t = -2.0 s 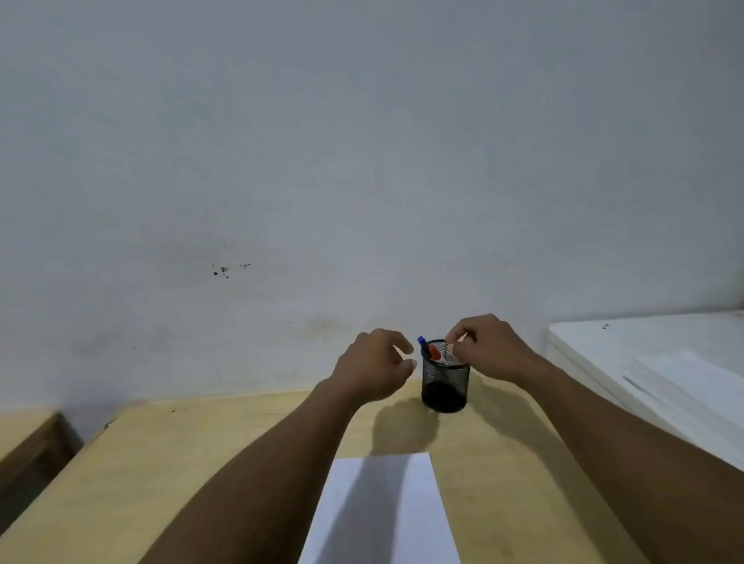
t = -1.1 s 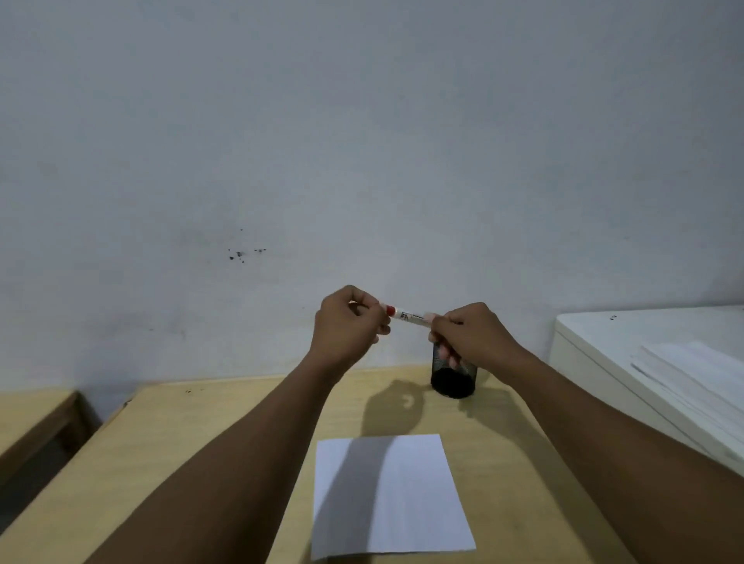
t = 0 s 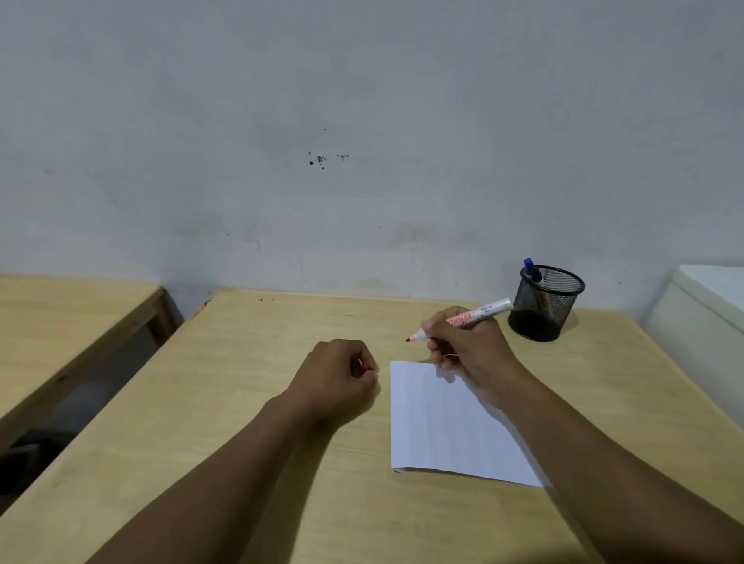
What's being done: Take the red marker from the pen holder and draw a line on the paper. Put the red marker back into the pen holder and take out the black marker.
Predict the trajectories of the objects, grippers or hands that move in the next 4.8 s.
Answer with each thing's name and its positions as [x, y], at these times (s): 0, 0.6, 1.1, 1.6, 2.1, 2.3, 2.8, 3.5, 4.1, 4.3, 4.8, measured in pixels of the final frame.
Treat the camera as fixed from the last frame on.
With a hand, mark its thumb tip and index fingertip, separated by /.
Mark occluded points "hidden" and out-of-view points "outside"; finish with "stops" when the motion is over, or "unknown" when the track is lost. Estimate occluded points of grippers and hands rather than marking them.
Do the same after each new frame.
red marker: [462, 319] [442, 337] [435, 343] [461, 327] [500, 265] [510, 256] [522, 260] [552, 275] [545, 291] stops
red marker cap: [363, 365] [366, 371] [367, 369] [366, 371] [409, 280] [434, 268] [465, 260] [510, 270] [543, 277] stops
black marker: [541, 292] [541, 292] [541, 292] [541, 292] hidden hidden hidden hidden [542, 267] [523, 235] [402, 252]
black marker cap: [536, 274] [536, 274] [536, 274] [536, 274] [536, 274] [536, 274] [536, 274] [536, 274] [517, 230] [509, 212] [353, 263]
left hand: [371, 375]/[375, 376] [404, 389]/[379, 351] [402, 389]/[378, 352] [389, 376]/[375, 365] [410, 271]/[410, 284] [437, 259]/[436, 274] [468, 248]/[463, 265] [549, 249]/[532, 253] [543, 245]/[532, 248] [513, 198]/[502, 212] [351, 253]/[354, 281]
right hand: [425, 326]/[431, 327] [406, 344]/[410, 354] [397, 355]/[403, 358] [423, 328]/[423, 338] [469, 270]/[465, 274] [478, 257]/[473, 262] [490, 253]/[484, 259] [588, 276]/[591, 281] [575, 266]/[568, 270] [530, 252]/[530, 237] [408, 246]/[400, 249]

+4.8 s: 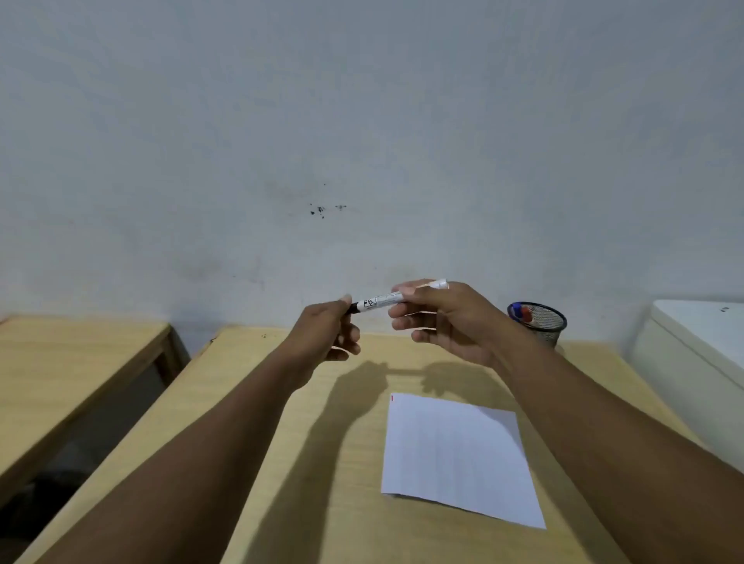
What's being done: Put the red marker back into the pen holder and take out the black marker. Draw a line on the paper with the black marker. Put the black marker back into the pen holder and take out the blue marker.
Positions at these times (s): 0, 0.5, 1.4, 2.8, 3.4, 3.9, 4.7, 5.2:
black marker: [395, 298] [411, 333] [446, 375] [493, 294] [512, 287] [532, 291] hidden hidden
black marker cap: [351, 308] [364, 342] [366, 401] [430, 304] [461, 286] [502, 272] hidden hidden
blue marker: [520, 316] [520, 316] [520, 316] [520, 316] [520, 316] [520, 316] [520, 294] [421, 279]
blue marker cap: [516, 308] [516, 308] [516, 308] [516, 308] [516, 308] [516, 308] [510, 268] [381, 270]
left hand: [349, 297]/[352, 324] [355, 325]/[368, 348] [402, 420]/[366, 395] [423, 303]/[427, 305] [453, 284]/[455, 290] [493, 269]/[492, 273] [512, 271]/[508, 275] [376, 262]/[380, 282]
right hand: [400, 294]/[393, 295] [402, 333]/[402, 332] [413, 377]/[411, 382] [474, 293]/[468, 299] [490, 280]/[486, 287] [558, 297]/[567, 317] [540, 298]/[537, 300] [425, 278]/[419, 275]

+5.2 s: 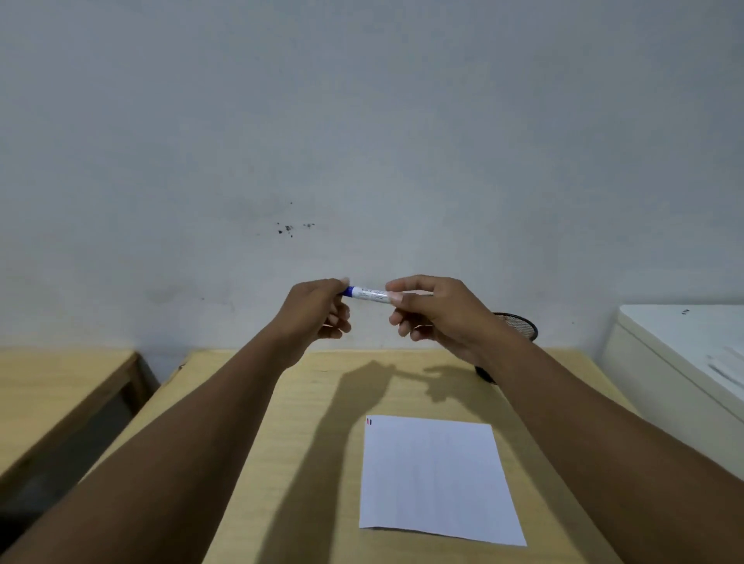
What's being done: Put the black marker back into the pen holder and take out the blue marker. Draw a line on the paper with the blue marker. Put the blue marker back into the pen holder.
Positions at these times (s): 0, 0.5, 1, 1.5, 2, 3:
blue marker: [389, 298] [368, 328] [418, 366] [419, 401] [414, 405] [468, 307]
blue marker cap: [348, 291] [290, 369] [339, 428] [342, 428] [342, 427] [417, 314]
left hand: [344, 282]/[349, 302] [288, 354]/[286, 383] [352, 432]/[327, 438] [376, 449]/[339, 429] [377, 449]/[339, 430] [413, 318]/[413, 318]
right hand: [392, 297]/[387, 294] [366, 325]/[366, 326] [412, 362]/[394, 364] [390, 407]/[389, 412] [385, 419]/[389, 422] [441, 306]/[434, 310]

